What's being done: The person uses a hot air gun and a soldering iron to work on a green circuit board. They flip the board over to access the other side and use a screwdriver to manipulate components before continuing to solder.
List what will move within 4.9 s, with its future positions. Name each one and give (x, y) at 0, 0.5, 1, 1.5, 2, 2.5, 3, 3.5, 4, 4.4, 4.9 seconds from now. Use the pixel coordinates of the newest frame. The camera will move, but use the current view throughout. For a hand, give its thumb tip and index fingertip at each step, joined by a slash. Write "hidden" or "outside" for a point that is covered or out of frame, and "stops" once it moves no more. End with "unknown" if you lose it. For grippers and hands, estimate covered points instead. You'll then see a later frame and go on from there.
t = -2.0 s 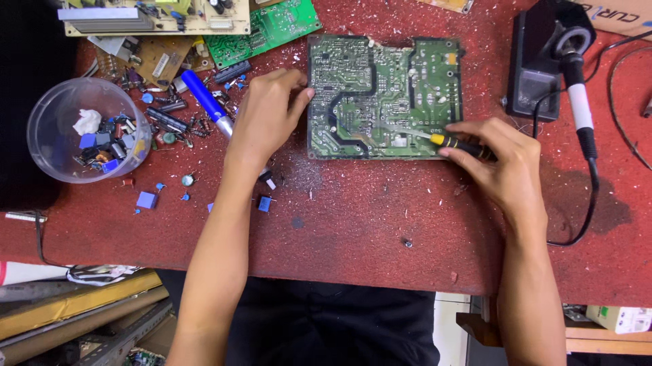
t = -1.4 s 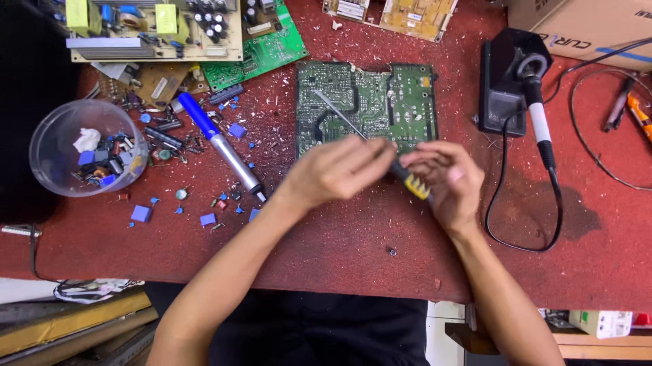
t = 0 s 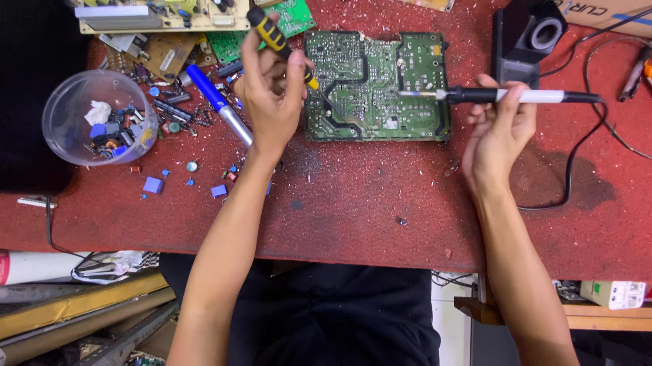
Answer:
yellow and black screwdriver: (304, 73) (315, 78) (314, 80) (314, 76) (313, 75) (314, 74) (315, 77) (318, 80) stops
white and black soldering iron: (495, 96) (464, 105) (464, 107) (461, 107) (465, 109) (464, 109) stops
left hand: (299, 54)/(272, 22) (310, 58)/(294, 25) (317, 63)/(291, 31) (317, 61)/(299, 25) (318, 62)/(299, 25) (317, 60)/(299, 26) (318, 61)/(300, 25) (321, 64)/(303, 27) (321, 62)/(303, 25) (322, 64)/(302, 29) (320, 64)/(295, 29)
right hand: (519, 89)/(507, 90) (468, 96)/(466, 96) (472, 98)/(472, 99) (465, 99)/(465, 99) (471, 101)/(472, 102) (468, 101)/(470, 102) stops

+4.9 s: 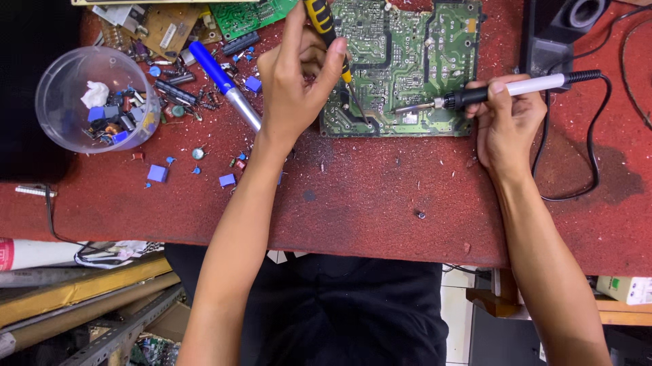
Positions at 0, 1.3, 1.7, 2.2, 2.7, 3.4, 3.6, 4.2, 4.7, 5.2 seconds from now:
yellow and black screwdriver: (342, 65) (173, 102) (207, 101) stops
blue and silver desoldering pump: (231, 94) (231, 94) (239, 97) (272, 16) (248, 42) (234, 47) (222, 24) (336, 64) (339, 80) (346, 88)
left hand: (341, 42)/outside (189, 64)/(131, 25) (255, 80)/(222, 92) outside (174, 10)/(242, 30) (187, 3)/(191, 21) (212, 11)/outside (346, 62)/(341, 33) (357, 86)/(336, 54) (367, 98)/(349, 65)

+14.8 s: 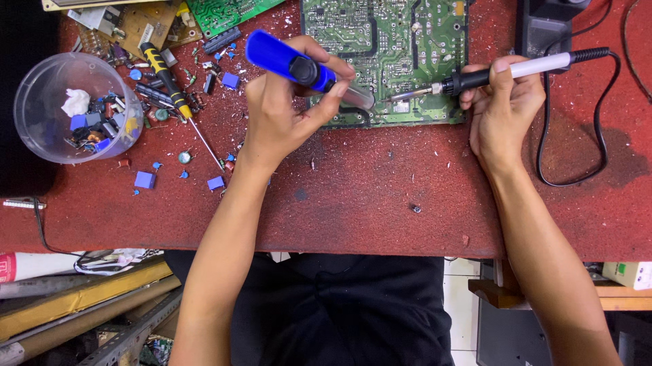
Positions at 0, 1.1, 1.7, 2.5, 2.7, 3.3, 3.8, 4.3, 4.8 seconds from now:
blue and silver desoldering pump: (321, 79) (324, 80) (344, 97) (292, 64) (292, 63) (254, 47) (212, 65) (234, 67) (266, 41)
left hand: (343, 84)/(323, 55) (348, 84)/(328, 61) (373, 106)/(357, 76) (313, 61)/(290, 44) (314, 59)/(291, 43) (255, 33)/(239, 14) (101, 48)/(188, 66) (182, 31)/(199, 52) (243, 30)/outside

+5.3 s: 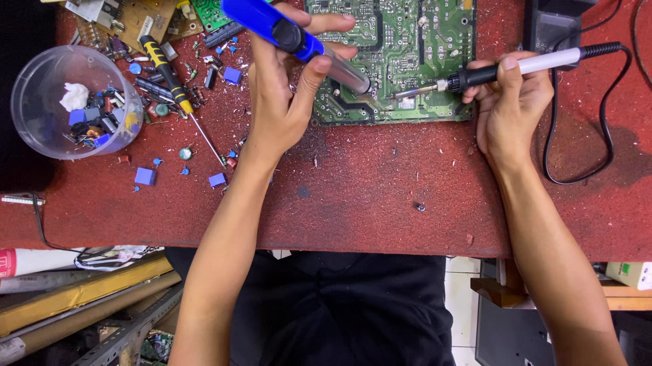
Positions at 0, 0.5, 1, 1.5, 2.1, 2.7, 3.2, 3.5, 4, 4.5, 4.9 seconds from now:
blue and silver desoldering pump: (309, 49) (322, 50) (321, 51) (321, 49) (323, 55) stops
left hand: (323, 55)/(307, 27) (335, 60)/(320, 28) (334, 60)/(321, 31) (334, 60)/(321, 29) (339, 64)/(328, 38) stops

